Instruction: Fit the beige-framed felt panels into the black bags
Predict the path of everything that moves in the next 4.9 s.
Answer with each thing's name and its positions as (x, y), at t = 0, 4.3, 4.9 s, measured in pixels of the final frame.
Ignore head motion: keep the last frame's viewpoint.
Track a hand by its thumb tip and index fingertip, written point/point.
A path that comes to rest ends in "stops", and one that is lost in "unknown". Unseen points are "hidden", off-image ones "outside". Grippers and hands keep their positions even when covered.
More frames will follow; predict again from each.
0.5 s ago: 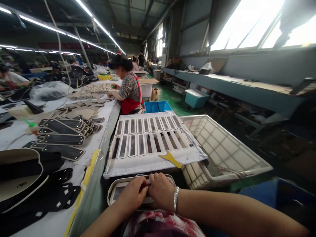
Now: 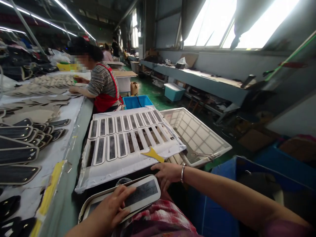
black bag: (118, 208) (131, 209) (127, 210)
left hand: (125, 208)/(136, 192) (84, 216)/(80, 231) (84, 208)/(80, 224)

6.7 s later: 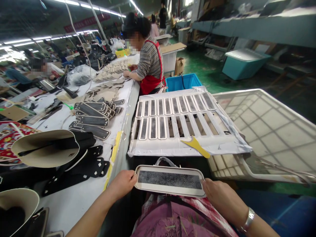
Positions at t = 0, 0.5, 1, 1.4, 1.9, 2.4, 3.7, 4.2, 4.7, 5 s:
beige-framed felt panel: (170, 180) (170, 181) (164, 181) (163, 182) (162, 183) (163, 182) (167, 181) (168, 180) (165, 182) (168, 187)
black bag: (169, 192) (169, 192) (165, 189) (164, 190) (163, 190) (163, 189) (167, 188) (168, 188) (165, 186) (168, 192)
left hand: (137, 174)/(133, 183) (137, 172)/(134, 180) (141, 176)/(135, 182) (193, 201)/(200, 190) (193, 206)/(198, 190) (192, 204)/(198, 189) (190, 211)/(193, 182) (141, 175)/(136, 178) unknown
right hand: (205, 186)/(205, 191) (205, 186)/(205, 192) (205, 186)/(209, 194) (202, 182)/(206, 198) (205, 183)/(209, 191) (204, 186)/(210, 193) (194, 180)/(205, 189) (196, 181)/(208, 194) (198, 178)/(208, 186) (195, 173)/(193, 173)

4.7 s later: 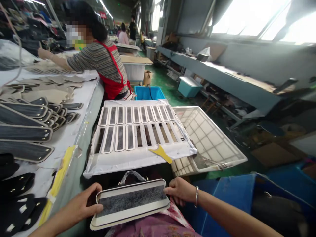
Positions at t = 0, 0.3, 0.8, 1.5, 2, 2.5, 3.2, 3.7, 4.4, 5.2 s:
beige-framed felt panel: (132, 201) (134, 207) (135, 206) (134, 202) (132, 202) (131, 200) (133, 198) (132, 206) (134, 203) (133, 203)
black bag: (132, 205) (135, 213) (135, 213) (134, 207) (132, 199) (131, 195) (132, 189) (132, 211) (134, 212) (134, 215)
right hand: (163, 187)/(171, 192) (160, 183)/(159, 183) (162, 189)/(163, 191) (156, 188)/(151, 187) (144, 188)/(138, 186) (122, 191)/(117, 193) (136, 185)/(134, 184) (166, 213)/(165, 214) (165, 208)/(160, 198) (145, 227)/(137, 213)

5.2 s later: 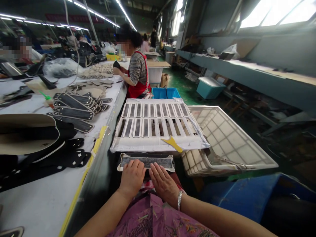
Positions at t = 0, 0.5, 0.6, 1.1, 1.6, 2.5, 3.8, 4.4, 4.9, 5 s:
beige-framed felt panel: (147, 163) (144, 161) (144, 160) (144, 160) (148, 162) (153, 162) (152, 157) (153, 154) (155, 162) (155, 162)
black bag: (147, 171) (144, 168) (144, 166) (144, 166) (147, 168) (153, 166) (151, 155) (152, 152) (152, 160) (152, 160)
yellow forked plastic tool: (172, 143) (172, 143) (172, 143) (172, 143) (172, 143) (173, 140) (180, 160) (176, 156) (175, 154) (175, 153)
left hand: (144, 168)/(142, 170) (125, 167)/(124, 169) (122, 165)/(121, 168) (117, 165)/(118, 162) (126, 161)/(126, 153) (146, 176)/(142, 154) (171, 145)/(176, 157) (164, 139)/(174, 154) (163, 154)/(167, 159) (163, 153)/(166, 160)
right hand: (154, 182)/(149, 171) (142, 177)/(136, 169) (139, 176)/(133, 169) (124, 176)/(120, 168) (153, 174)/(151, 159) (172, 142)/(174, 141) (174, 147)/(177, 154) (167, 145)/(172, 151) (165, 147)/(171, 152) (165, 147)/(170, 152)

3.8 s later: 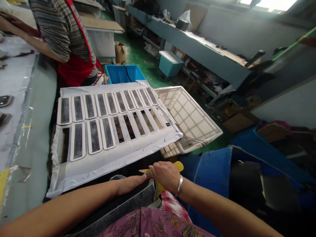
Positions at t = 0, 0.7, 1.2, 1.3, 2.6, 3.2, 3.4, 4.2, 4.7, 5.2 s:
beige-framed felt panel: (121, 209) (122, 204) (129, 203) (129, 203) (111, 230) (120, 227) (115, 230) (118, 230) (116, 233) (114, 231)
black bag: (118, 206) (118, 200) (123, 202) (123, 202) outside (125, 236) outside outside outside outside
yellow forked plastic tool: (160, 176) (154, 173) (153, 171) (152, 171) (178, 173) (156, 190) (169, 189) (167, 204) (167, 201) (167, 197)
left hand: (146, 174)/(156, 180) (134, 168)/(152, 180) (137, 187)/(145, 181) (137, 185)/(144, 185) (145, 191)/(150, 193) (149, 193)/(148, 194) (157, 226)/(151, 190) (146, 208)/(158, 183) (148, 206)/(157, 181) (150, 209)/(152, 179)
right hand: (151, 167)/(156, 172) (140, 169)/(150, 171) (138, 174)/(147, 174) (138, 175)/(147, 175) (177, 156)/(165, 170) (158, 172)/(148, 191) (174, 167)/(162, 182) (174, 215)/(175, 207) (171, 207)/(175, 203) (172, 202)/(177, 199)

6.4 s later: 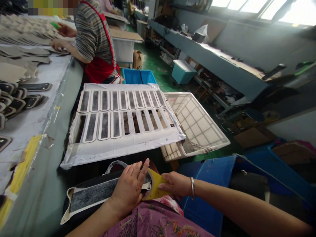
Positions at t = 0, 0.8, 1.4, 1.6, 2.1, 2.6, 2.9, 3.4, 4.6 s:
beige-framed felt panel: (108, 191) (104, 193) (108, 192) (109, 192) (106, 196) (103, 201) (102, 196) (105, 193) (116, 187)
black bag: (107, 196) (103, 195) (108, 201) (109, 202) (107, 208) (104, 215) (102, 211) (100, 204) (115, 183)
yellow forked plastic tool: (158, 186) (150, 182) (172, 168) (166, 161) (174, 166) (138, 169) (120, 187) (96, 169) (81, 173)
left hand: (140, 188)/(148, 161) (143, 193)/(144, 161) (141, 195)/(139, 166) (141, 193)/(141, 165) unknown
right hand: (159, 188)/(165, 188) (150, 183)/(153, 187) (164, 164)/(163, 170) (159, 160)/(154, 164) (164, 166)/(160, 169) (134, 177)/(133, 178) (116, 192)/(116, 181) (68, 177)/(85, 174) (57, 193)/(60, 190)

